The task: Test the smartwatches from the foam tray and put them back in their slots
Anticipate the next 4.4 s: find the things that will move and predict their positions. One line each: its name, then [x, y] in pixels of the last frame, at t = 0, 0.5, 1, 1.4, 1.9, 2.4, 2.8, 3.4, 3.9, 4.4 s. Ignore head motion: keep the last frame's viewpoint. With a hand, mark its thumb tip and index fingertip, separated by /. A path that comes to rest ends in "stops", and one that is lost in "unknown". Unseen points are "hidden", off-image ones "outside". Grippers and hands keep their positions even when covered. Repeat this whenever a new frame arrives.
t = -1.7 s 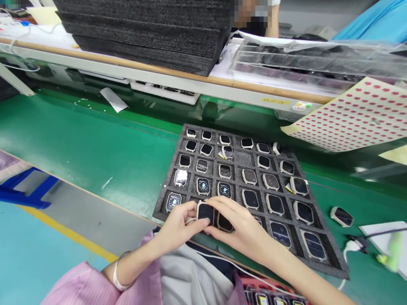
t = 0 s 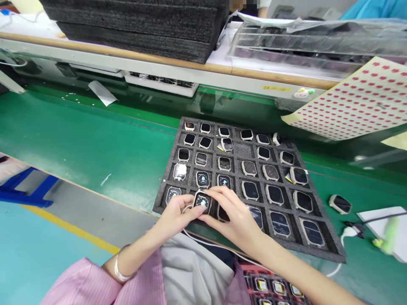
silver smartwatch: [223, 213] [223, 213] hidden hidden hidden hidden [230, 214] [230, 208] [231, 216] [231, 218]
black charging dock with white cable: hidden hidden hidden hidden hidden [190, 210] [218, 201] hidden hidden hidden
left hand: [206, 206]/[204, 209] [208, 210]/[208, 206] [203, 211]/[210, 212] [204, 209]/[209, 208] [209, 216]/[206, 209] [199, 231]/[198, 213] [229, 212]/[224, 208] [241, 222]/[239, 210] [242, 222]/[236, 224] [238, 223]/[236, 220]
right hand: [201, 212]/[202, 193] [202, 218]/[202, 198] [207, 210]/[201, 197] [207, 211]/[200, 198] [204, 215]/[201, 197] [210, 215]/[208, 201] [225, 219]/[225, 209] [232, 219]/[224, 200] [231, 228]/[226, 205] [230, 228]/[226, 207]

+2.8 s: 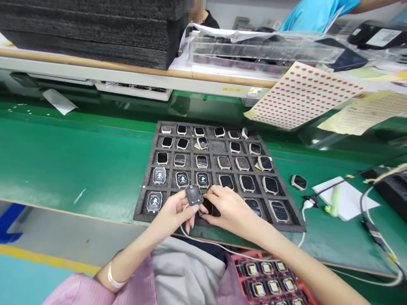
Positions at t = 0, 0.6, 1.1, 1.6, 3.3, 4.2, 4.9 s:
silver smartwatch: hidden hidden hidden hidden [229, 215] [228, 206] [226, 211]
left hand: [202, 204]/[200, 201] [215, 211]/[214, 201] [215, 212]/[212, 214] [213, 213]/[212, 210] [236, 236]/[223, 210] [239, 222]/[232, 211] [237, 218]/[232, 218]
right hand: [205, 212]/[204, 203] [209, 211]/[200, 194] [207, 219]/[201, 198] [207, 219]/[201, 200] [232, 230]/[229, 207] [235, 215]/[227, 194] [235, 218]/[221, 200]

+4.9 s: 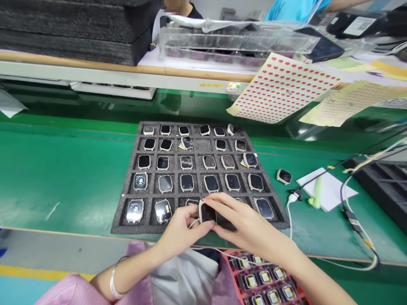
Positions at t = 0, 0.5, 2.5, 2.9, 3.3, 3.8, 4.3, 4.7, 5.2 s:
silver smartwatch: hidden hidden [238, 231] [223, 230] [222, 221] [220, 218] [222, 219] [219, 218] [218, 222]
right hand: [216, 219]/[201, 202] [213, 223]/[203, 205] [231, 245]/[234, 219] [219, 240]/[217, 218] [222, 233]/[216, 212] [222, 227]/[216, 208] [222, 233]/[216, 207] [219, 229]/[215, 206] [218, 234]/[216, 211]

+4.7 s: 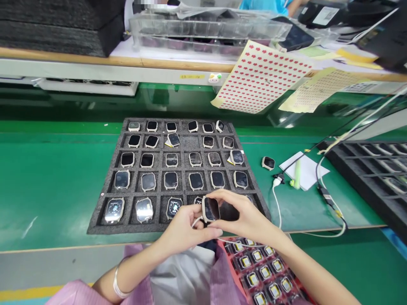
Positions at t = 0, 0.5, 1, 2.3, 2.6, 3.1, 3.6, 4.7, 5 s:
silver smartwatch: [211, 209] [209, 214] [200, 207] [213, 208] [216, 203] [209, 216] [208, 225] [196, 217] [198, 225]
black charging dock with white cable: hidden hidden hidden [198, 212] [181, 206] [182, 219] [179, 218] [171, 221] [173, 230]
left hand: [224, 229]/[216, 219] [218, 217]/[219, 215] [200, 205]/[207, 212] [212, 234]/[211, 213] [200, 216]/[192, 206] [207, 228]/[196, 220] [210, 236]/[193, 221] [195, 229]/[192, 203] [195, 239]/[195, 208]
right hand: [211, 220]/[206, 199] [210, 225]/[206, 203] [204, 222]/[199, 192] [214, 219]/[209, 191] [229, 198]/[207, 189] [222, 219]/[206, 199] [221, 241]/[210, 213] [222, 218]/[220, 207] [214, 239]/[210, 238]

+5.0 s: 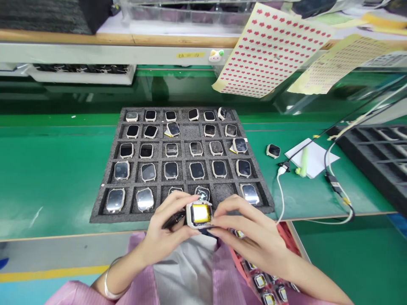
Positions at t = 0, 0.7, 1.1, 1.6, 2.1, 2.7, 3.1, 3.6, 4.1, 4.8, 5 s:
silver smartwatch: [200, 214] [203, 227] [202, 228] [204, 232] [202, 229] [203, 230] [205, 234] [202, 227] [204, 232] [203, 235] [204, 237]
black charging dock with white cable: [175, 219] [179, 231] [177, 233] [178, 236] [177, 233] [177, 235] [179, 238] [176, 233] [178, 236] [178, 237] [178, 240]
left hand: [197, 227]/[197, 197] [203, 249]/[205, 209] [203, 252]/[205, 211] [204, 258]/[206, 213] [203, 252]/[204, 210] [203, 256]/[204, 211] [207, 262]/[206, 214] [203, 249]/[201, 207] [206, 259]/[205, 214] [206, 265]/[204, 215] [207, 269]/[206, 220]
right hand: [217, 227]/[213, 227] [218, 237]/[211, 238] [221, 241]/[213, 241] [227, 242]/[211, 245] [219, 239]/[213, 242] [219, 240]/[214, 241] [223, 244]/[215, 247] [222, 240]/[213, 238] [226, 244]/[217, 248] [228, 246]/[214, 250] [230, 249]/[213, 256]

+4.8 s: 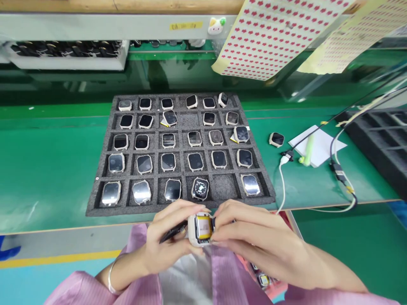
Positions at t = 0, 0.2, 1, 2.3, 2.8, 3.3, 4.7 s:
silver smartwatch: [201, 229] [202, 231] [200, 223] stops
black charging dock with white cable: [174, 231] [174, 234] [175, 226] [178, 222] [178, 222] [179, 223] [179, 226]
left hand: [204, 259]/[202, 208] [205, 262]/[204, 213] [192, 230]/[202, 197] [194, 212]/[208, 203] [193, 209]/[208, 204] [195, 211]/[208, 206] [193, 215]/[208, 205]
right hand: [227, 240]/[212, 244] [230, 243]/[211, 250] [213, 244]/[203, 235] [212, 227]/[203, 229] [219, 238]/[201, 232] [217, 234]/[200, 231] [211, 238]/[203, 236]

